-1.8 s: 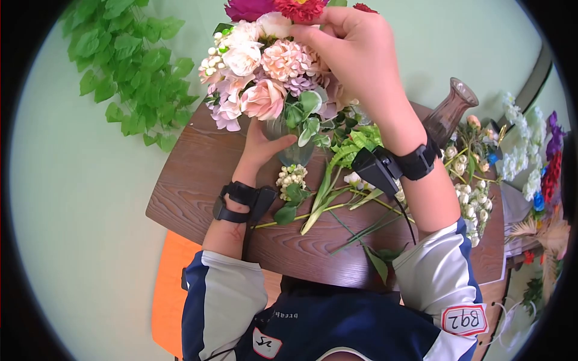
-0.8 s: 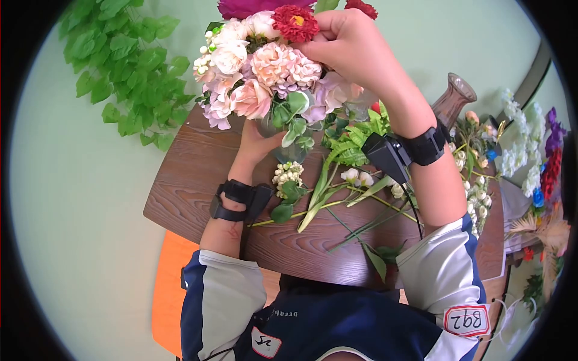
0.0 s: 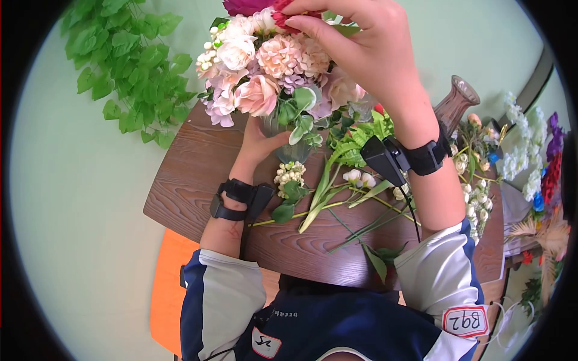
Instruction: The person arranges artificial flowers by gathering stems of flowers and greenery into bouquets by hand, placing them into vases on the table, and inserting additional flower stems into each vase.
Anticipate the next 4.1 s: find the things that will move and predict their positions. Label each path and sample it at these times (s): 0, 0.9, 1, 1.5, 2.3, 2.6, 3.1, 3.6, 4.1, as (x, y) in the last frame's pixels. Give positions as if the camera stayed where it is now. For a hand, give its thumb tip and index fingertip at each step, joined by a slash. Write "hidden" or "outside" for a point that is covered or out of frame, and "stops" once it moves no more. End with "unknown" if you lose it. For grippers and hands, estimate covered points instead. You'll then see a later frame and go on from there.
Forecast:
glass vase with pink mixed bouquet: (278, 74) (279, 73) (279, 74) (269, 66) (265, 45) stops
white berry sprig with leaves: (290, 183) (290, 183) (290, 183) (290, 183) (290, 183) (305, 177) (316, 121) (299, 122) (295, 124)
red zinnia stem: (291, 16) (303, 26) (300, 20) (257, 15) (258, 1) stops
left hand: (291, 136)/(271, 101) (285, 134)/(272, 106) (289, 135)/(272, 104) (274, 122)/(254, 93) (263, 170)/(256, 167) (308, 201)/(307, 170) (303, 132)/(298, 119) (284, 131)/(282, 123) (285, 132)/(275, 122)
right hand: (299, 19)/(299, 8) (319, 26)/(318, 19) (349, 49)/(349, 39) (422, 133)/(422, 130) unknown

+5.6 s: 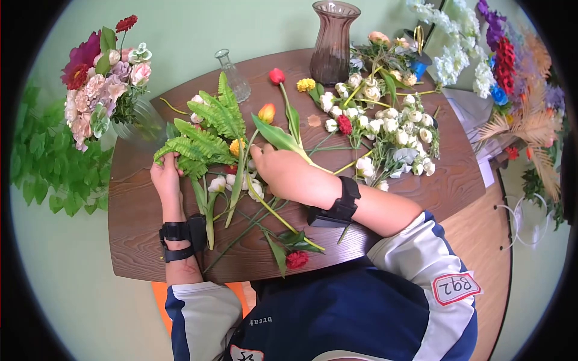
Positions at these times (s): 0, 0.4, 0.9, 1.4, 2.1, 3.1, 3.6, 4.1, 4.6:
green fern bunch: (208, 131) (189, 105) (203, 73) (166, 92) (175, 114) (155, 141) (155, 136) (167, 69) (216, 43)
orange tulip: (275, 137) (230, 113) (264, 98) (254, 94) (180, 157) (173, 174) (170, 175) (143, 187) (163, 178)
white ranunculus stem: (262, 199) (251, 149) (275, 106) (235, 107) (234, 126) (222, 151) (221, 145) (197, 149) (189, 144)
yellow pompom flower stem: (238, 147) (217, 114) (243, 62) (207, 96) (200, 114) (183, 153) (185, 146) (175, 137) (239, 72)
left hand: (167, 149)/(172, 151) (173, 150)/(177, 152) (187, 150)/(193, 150) (245, 195)/(234, 141) (226, 167)/(230, 150) (216, 163)/(220, 152) (211, 160)/(214, 153) (168, 161)/(171, 160) (182, 157)/(187, 155)
right hand: (271, 181)/(261, 152) (272, 132)/(254, 110) (316, 76)/(309, 62) (265, 124)/(255, 101) (250, 127)/(246, 108) (239, 160)/(220, 154) (234, 158)/(224, 147) (233, 141)/(233, 141) (288, 90)/(289, 92)

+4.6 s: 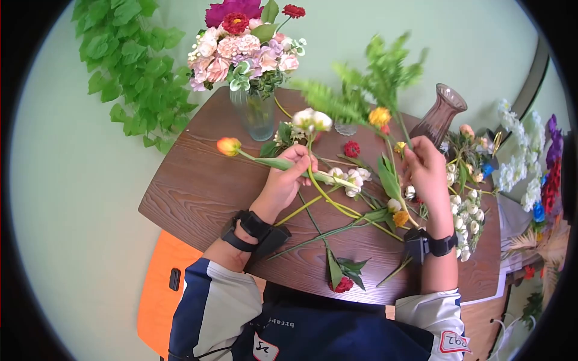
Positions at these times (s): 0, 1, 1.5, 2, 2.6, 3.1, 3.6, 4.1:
glass vase with pink mixed bouquet: (247, 60) (247, 60) (249, 57) (230, 85) (226, 100) (219, 106) (209, 120) (217, 129)
green fern bunch: (370, 83) (341, 155) (358, 145) (330, 157) stops
orange tulip: (269, 162) (348, 135) (341, 152) (332, 153) stops
white ranunculus stem: (311, 149) (394, 130) (325, 146) (321, 150) stops
yellow pompom flower stem: (379, 117) (373, 173) hidden hidden hidden hidden hidden hidden
red zinnia stem: (235, 23) (235, 23) (235, 21) (254, 23) (250, 32) (156, 68) (136, 77) (138, 76)
dark red flower stem: hidden hidden hidden hidden hidden hidden (240, 93) (244, 124)
left hand: (305, 156)/(307, 157) (271, 136)/(268, 132) (269, 87)/(242, 69) (272, 118)/(231, 115) (269, 136)/(237, 127) (224, 152)/(215, 133) (222, 158)/(215, 139) (229, 179)/(222, 160)
right hand: (409, 151)/(408, 153) (372, 162)/(376, 154) (369, 169)/(369, 157) (364, 172)/(365, 161) stops

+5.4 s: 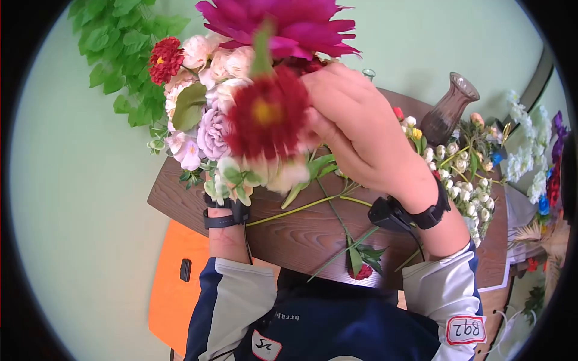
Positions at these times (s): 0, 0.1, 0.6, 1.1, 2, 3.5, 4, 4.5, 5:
glass vase with pink mixed bouquet: (237, 104) (250, 114) (254, 111) (246, 110) (258, 106) (262, 107) (262, 107) (262, 107) (255, 97)
orange tulip: (349, 138) (349, 138) (349, 138) (349, 138) (349, 138) (347, 163) (351, 164) (411, 114) (426, 125)
orange tulip: hidden (282, 92) (276, 107) (281, 85) (300, 21) (348, 20) stops
red zinnia stem: (166, 60) (168, 59) (179, 52) stops
dark red flower stem: (300, 74) (304, 72) hidden hidden hidden (328, 60) stops
left hand: (254, 169)/(249, 149) (253, 166)/(248, 146) (253, 160)/(248, 141) (195, 199)/(193, 184) (282, 104)/(269, 66) (292, 223)/(292, 224) (288, 192)/(279, 186) (331, 226)/(321, 212) (312, 103)/(301, 79)
right hand: (316, 107)/(302, 95) (303, 107)/(293, 107) (295, 99)/(289, 92) (309, 113)/(308, 93) (331, 0)/outside (354, 170)/(363, 167) (355, 176)/(373, 174) (397, 134)/(400, 140) (406, 141)/(408, 141)

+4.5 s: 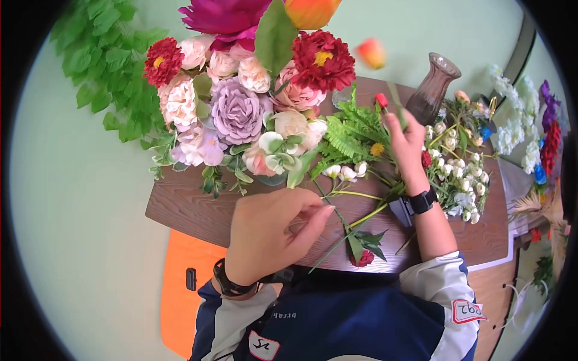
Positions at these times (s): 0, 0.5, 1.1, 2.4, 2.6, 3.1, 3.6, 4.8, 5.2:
glass vase with pink mixed bouquet: (246, 104) (236, 96) (254, 83) (249, 78) (248, 76) (243, 80) (246, 82) stops
orange tulip: (393, 97) (408, 106) (468, 57) (328, 13) (313, 11) (291, 13) (257, 15) (263, 38) (280, 41)
orange tulip: (312, 11) (312, 11) (300, 10) (255, 5) (247, 5) (224, 8) (229, 9) (219, 11) (235, 20)
left hand: (323, 212)/(312, 199) (289, 95)/(276, 72) (272, 99)/(264, 74) (271, 49)/(260, 34) (264, 49)/(255, 38) (252, 53)/(239, 49) (253, 47)/(243, 50) (241, 51)/(234, 49) (253, 60)/(242, 55)
right hand: (381, 118)/(385, 124) (390, 124)/(392, 124) (440, 41)/(434, 31) (291, 48)/(293, 43) (286, 45)/(289, 44) (283, 68)/(279, 59) (276, 74)/(273, 67) (269, 108)/(270, 98) (274, 85)/(271, 76)

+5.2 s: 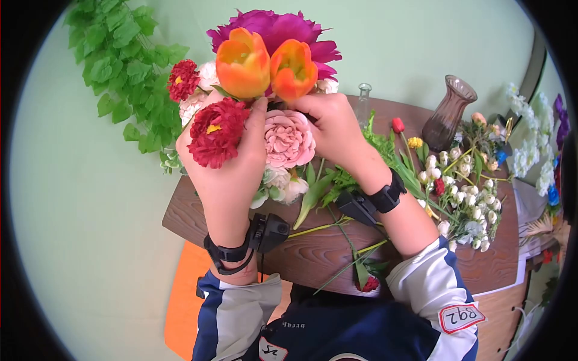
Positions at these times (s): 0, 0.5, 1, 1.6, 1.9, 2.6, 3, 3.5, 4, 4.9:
glass vase with pink mixed bouquet: (260, 117) (261, 121) (253, 124) (259, 123) (274, 112) (256, 111) (257, 110) (256, 111) (251, 101) (225, 116)
orange tulip: (293, 74) (306, 103) (302, 105) (314, 99) (314, 81) (314, 53) (312, 52) (310, 51) (298, 45) hidden
orange tulip: (243, 63) (256, 75) (272, 63) (300, 49) (325, 32) (287, 28) (284, 27) (281, 28) (272, 24) (238, 34)
red zinnia stem: (183, 80) (183, 80) (183, 80) (199, 68) (222, 61) (230, 57) (223, 60) (220, 60) (224, 49) (210, 56)
dark red flower stem: hidden hidden hidden hidden hidden hidden hidden (286, 11) (308, 32) (365, 106)
left hand: (262, 102)/(252, 96) (261, 113)/(243, 96) (258, 126)/(212, 96) (251, 179)/(251, 166) (276, 182)/(270, 164) (286, 170)/(252, 151) (283, 171)/(255, 153) (282, 172)/(252, 155) (286, 152)/(239, 136) (294, 207)/(306, 203)
right hand: (286, 120)/(284, 110) (288, 124)/(282, 108) (324, 121)/(321, 107) (307, 99)/(298, 80) (312, 88)/(307, 76) (313, 47)/(305, 37) (319, 46)/(305, 23) outside unknown

